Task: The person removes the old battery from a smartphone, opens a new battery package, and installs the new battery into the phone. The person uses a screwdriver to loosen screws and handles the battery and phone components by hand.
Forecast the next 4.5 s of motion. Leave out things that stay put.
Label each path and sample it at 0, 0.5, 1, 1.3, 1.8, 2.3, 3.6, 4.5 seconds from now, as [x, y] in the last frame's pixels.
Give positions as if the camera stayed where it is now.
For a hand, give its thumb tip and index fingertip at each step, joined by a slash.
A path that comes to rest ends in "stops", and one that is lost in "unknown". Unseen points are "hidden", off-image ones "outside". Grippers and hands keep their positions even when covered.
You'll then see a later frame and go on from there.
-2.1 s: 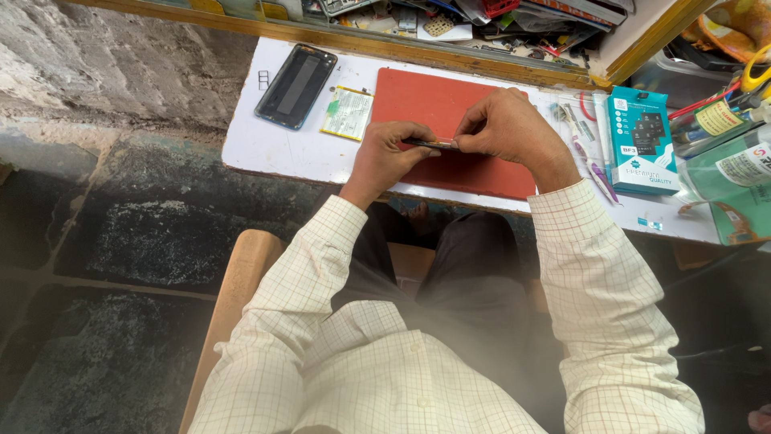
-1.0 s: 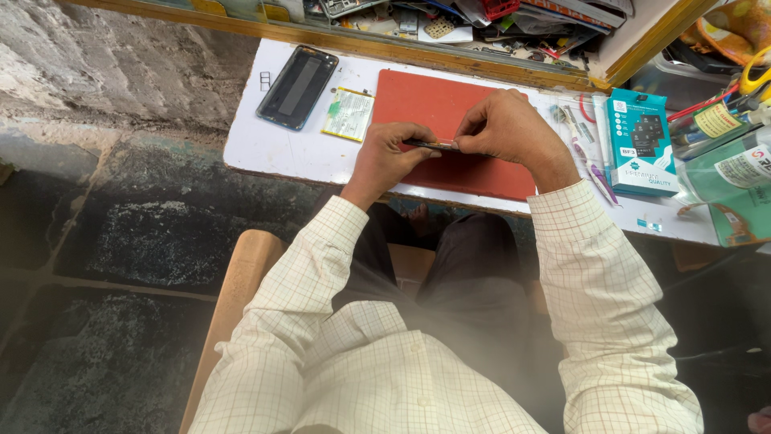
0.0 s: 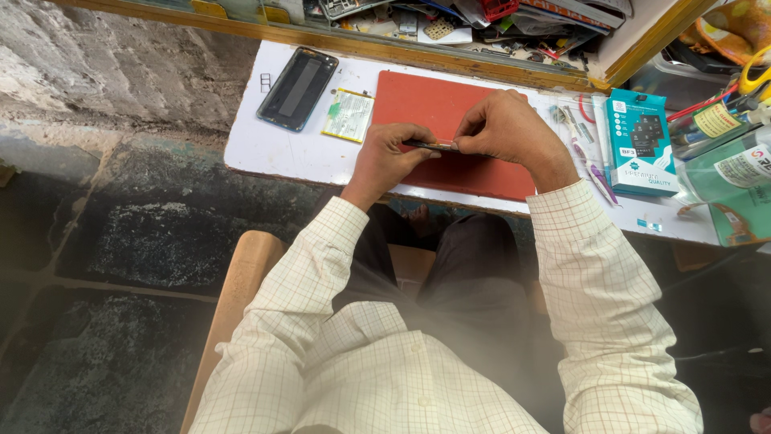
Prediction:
black smartphone without back cover: [442, 146] [451, 144] [460, 135] [469, 101] [470, 104] [468, 107] [464, 112] [460, 108]
left hand: [436, 155]/[432, 142] [434, 149]/[431, 139] [445, 131]/[431, 103] [449, 112]/[434, 85] [448, 111]/[452, 95] [448, 115]/[452, 98] [447, 111]/[450, 109] [445, 108]/[444, 104]
right hand: [464, 147]/[461, 140] [475, 155]/[473, 136] [482, 148]/[487, 137] [481, 131]/[481, 123] [467, 136]/[464, 134] [468, 139]/[464, 135] [498, 135]/[476, 132] [491, 161]/[467, 126]

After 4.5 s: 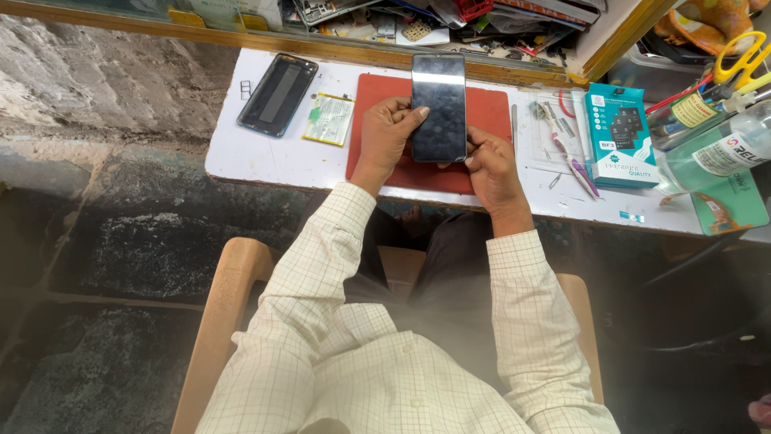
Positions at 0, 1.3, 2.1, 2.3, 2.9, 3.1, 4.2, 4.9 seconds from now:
black smartphone without back cover: [438, 108] [453, 106] [422, 107] [430, 112] [429, 116] stops
left hand: [424, 109]/[423, 105] [429, 115]/[429, 93] [429, 116]/[427, 106] [434, 118]/[429, 103] [429, 94]/[427, 91] [437, 96]/[432, 91] [421, 93]/[421, 81] [418, 106]/[419, 98]
right hand: [471, 160]/[446, 126] [453, 146]/[457, 130] [443, 140]/[461, 116] [448, 134]/[453, 111] [443, 141]/[446, 126] stops

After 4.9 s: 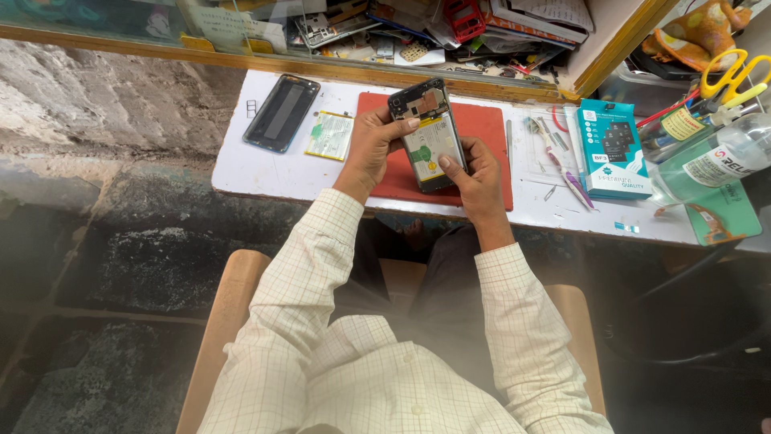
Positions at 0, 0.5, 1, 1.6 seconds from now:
left hand: [414, 123]/[415, 115] [429, 117]/[424, 110] stops

